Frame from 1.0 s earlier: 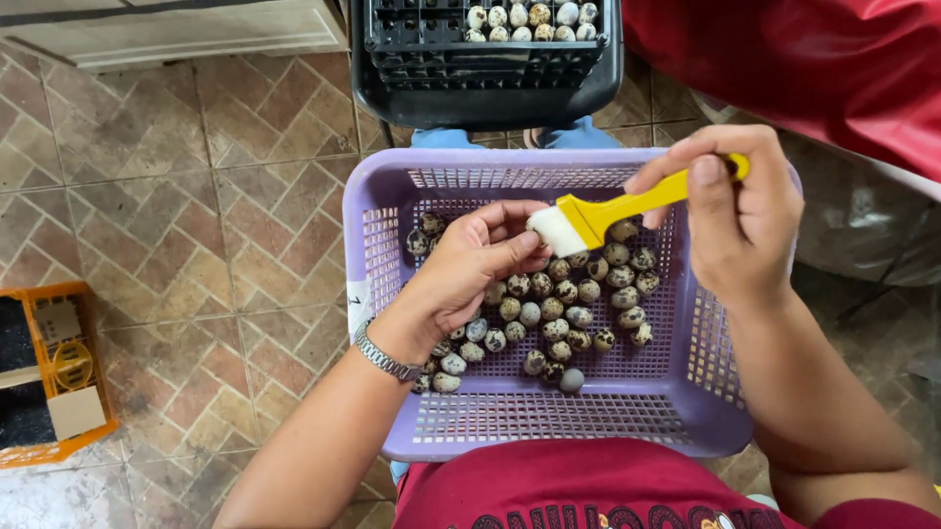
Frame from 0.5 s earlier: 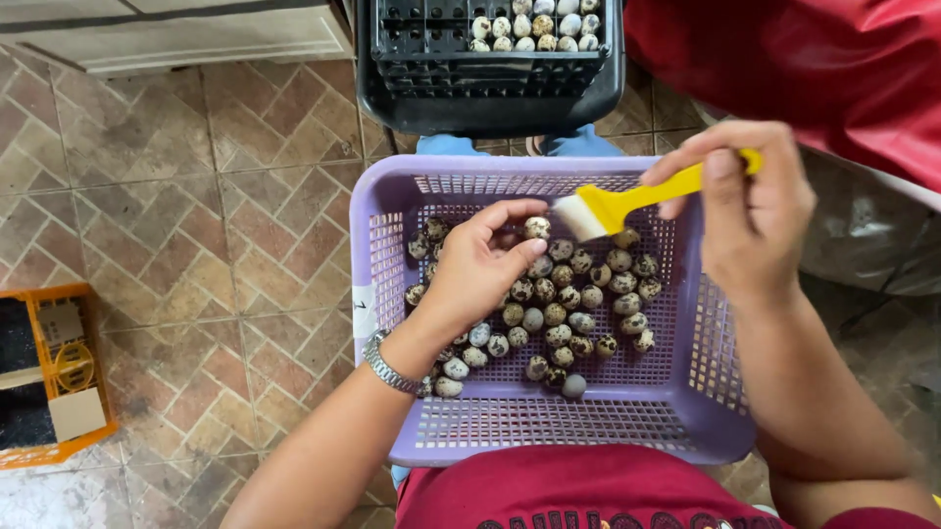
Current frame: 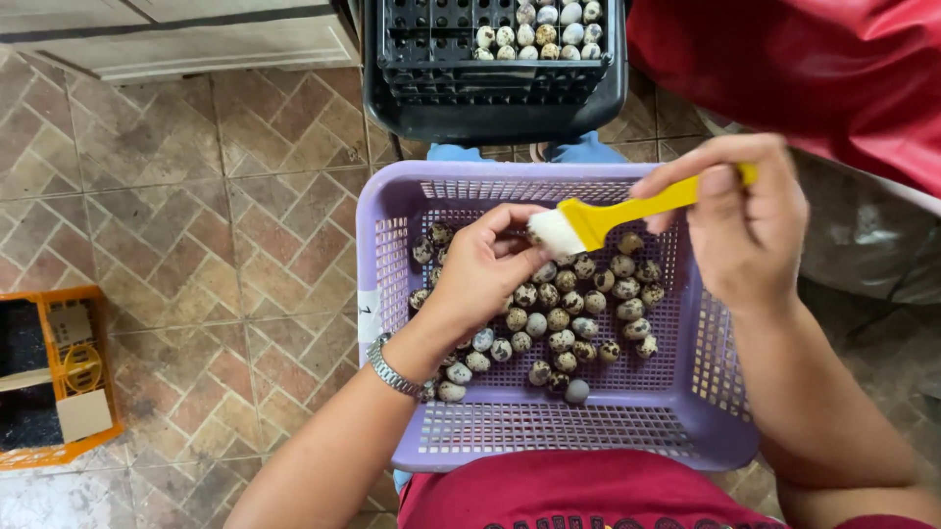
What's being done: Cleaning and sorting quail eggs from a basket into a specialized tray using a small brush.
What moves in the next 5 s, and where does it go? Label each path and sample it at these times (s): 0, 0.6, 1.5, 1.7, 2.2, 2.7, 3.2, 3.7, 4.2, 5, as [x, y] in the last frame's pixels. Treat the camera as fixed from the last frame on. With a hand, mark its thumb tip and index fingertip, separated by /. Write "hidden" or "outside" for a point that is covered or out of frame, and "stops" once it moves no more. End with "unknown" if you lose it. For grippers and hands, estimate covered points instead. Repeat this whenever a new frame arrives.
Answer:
yellow brush with white bristles: [635, 209] [661, 194] [661, 192] [641, 200] [645, 212] [663, 192] [642, 214] stops
left hand: [558, 253]/[551, 216] [553, 250]/[549, 216] [542, 243]/[550, 212] [542, 245]/[551, 217] [542, 247]/[549, 218] [547, 251]/[554, 221] [552, 254]/[558, 219] [545, 253]/[544, 220] stops
right hand: [713, 171]/[693, 167] [762, 151]/[740, 150] [752, 147]/[728, 144] [712, 153]/[691, 152] [733, 160]/[710, 156] [740, 145]/[719, 142] [718, 169]/[693, 166] [715, 183]/[690, 182] [687, 188]/[670, 193] [732, 202]/[696, 203]

